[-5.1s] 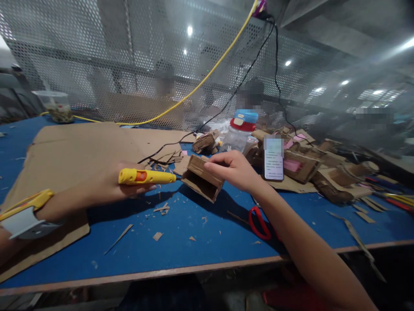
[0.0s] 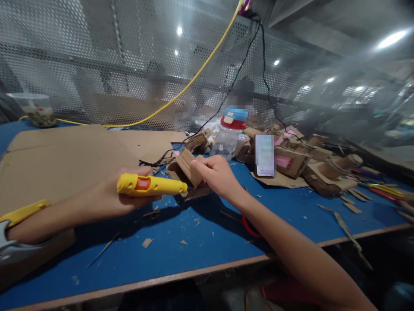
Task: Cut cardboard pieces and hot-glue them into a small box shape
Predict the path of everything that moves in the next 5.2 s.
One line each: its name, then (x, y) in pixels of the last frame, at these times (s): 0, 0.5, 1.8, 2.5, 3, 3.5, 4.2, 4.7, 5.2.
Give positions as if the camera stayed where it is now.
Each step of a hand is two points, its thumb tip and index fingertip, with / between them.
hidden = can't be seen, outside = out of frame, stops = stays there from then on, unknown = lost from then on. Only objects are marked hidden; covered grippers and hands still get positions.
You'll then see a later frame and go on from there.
yellow hot glue gun: (151, 186) (151, 186) (147, 189) (145, 191) (129, 172) (108, 149) (97, 142) stops
small cardboard box: (190, 174) (189, 173) (191, 171) (191, 170) (193, 170) (199, 174) (195, 170) stops
left hand: (158, 197)/(152, 195) (155, 196)/(154, 193) (149, 195)/(140, 199) (148, 197)/(137, 200) unknown
right hand: (194, 163)/(206, 179) (195, 162)/(205, 179) (198, 159)/(210, 176) (198, 159)/(211, 176) (200, 158)/(211, 174) (208, 165)/(224, 179) (207, 150)/(200, 151) (210, 150)/(203, 153) (211, 158)/(200, 151)

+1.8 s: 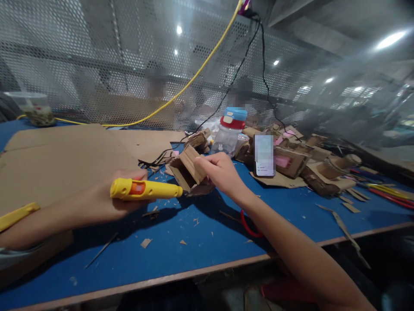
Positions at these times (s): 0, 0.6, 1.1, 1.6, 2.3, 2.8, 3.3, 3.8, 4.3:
yellow hot glue gun: (146, 189) (144, 191) (127, 172) (106, 149) (95, 142) (97, 142) (99, 143) stops
small cardboard box: (190, 171) (190, 170) (193, 170) (198, 174) (195, 170) (195, 169) (194, 171) (191, 172) (190, 173)
right hand: (197, 159)/(209, 176) (198, 159)/(211, 176) (200, 159)/(210, 175) (208, 165)/(224, 179) (206, 150)/(200, 151) (209, 150)/(202, 153) (210, 158)/(200, 151) (195, 170)/(197, 153) (197, 167)/(196, 156)

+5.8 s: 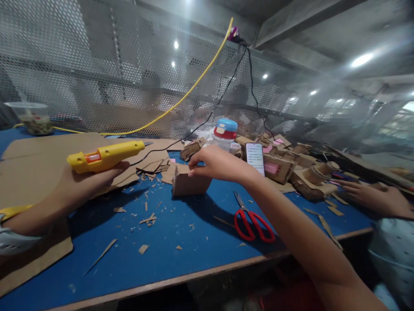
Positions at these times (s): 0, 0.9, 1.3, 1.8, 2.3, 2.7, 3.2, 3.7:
yellow hot glue gun: (105, 156) (106, 159) (106, 160) (107, 160) (113, 163) stops
small cardboard box: (190, 180) (187, 187) (187, 190) (185, 191) (186, 188) stops
left hand: (128, 167)/(123, 163) (126, 173)/(122, 162) (128, 172)/(121, 163) (129, 173)/(125, 161) stops
right hand: (190, 174)/(192, 174) (190, 201)/(199, 191) (189, 208)/(193, 198) (185, 208)/(186, 202) (185, 206)/(186, 198) (185, 212)/(183, 190) (191, 205)/(179, 174) (191, 208)/(172, 162)

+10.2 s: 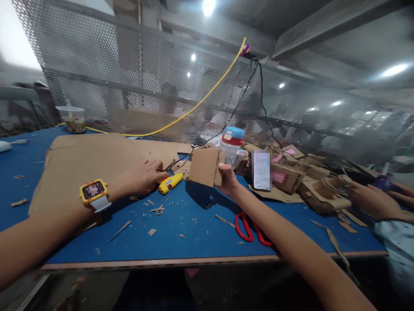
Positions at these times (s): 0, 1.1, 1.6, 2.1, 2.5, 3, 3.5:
yellow hot glue gun: (169, 183) hidden (126, 134) (167, 175) stops
small cardboard box: (206, 167) (205, 169) (205, 169) (204, 170) (202, 172) (200, 174) (199, 175)
right hand: (217, 163)/(203, 160) (211, 168)/(203, 153) (207, 170)/(206, 150) (208, 170)/(203, 152) (207, 173)/(202, 153) (204, 174)/(199, 155) (204, 175)/(196, 158)

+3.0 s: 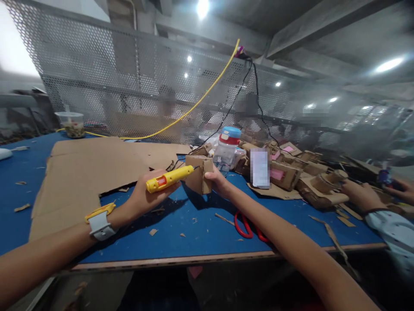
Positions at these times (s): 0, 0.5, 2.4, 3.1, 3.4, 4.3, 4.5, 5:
yellow hot glue gun: (169, 178) (167, 178) (168, 183) (169, 185) (170, 186) (172, 189) stops
right hand: (203, 174)/(197, 155) (202, 175)/(194, 159) (201, 179)/(193, 162) (202, 177)/(194, 163) (204, 176)/(195, 159) (206, 172)/(198, 157) (207, 170)/(198, 157) (208, 167)/(200, 156)

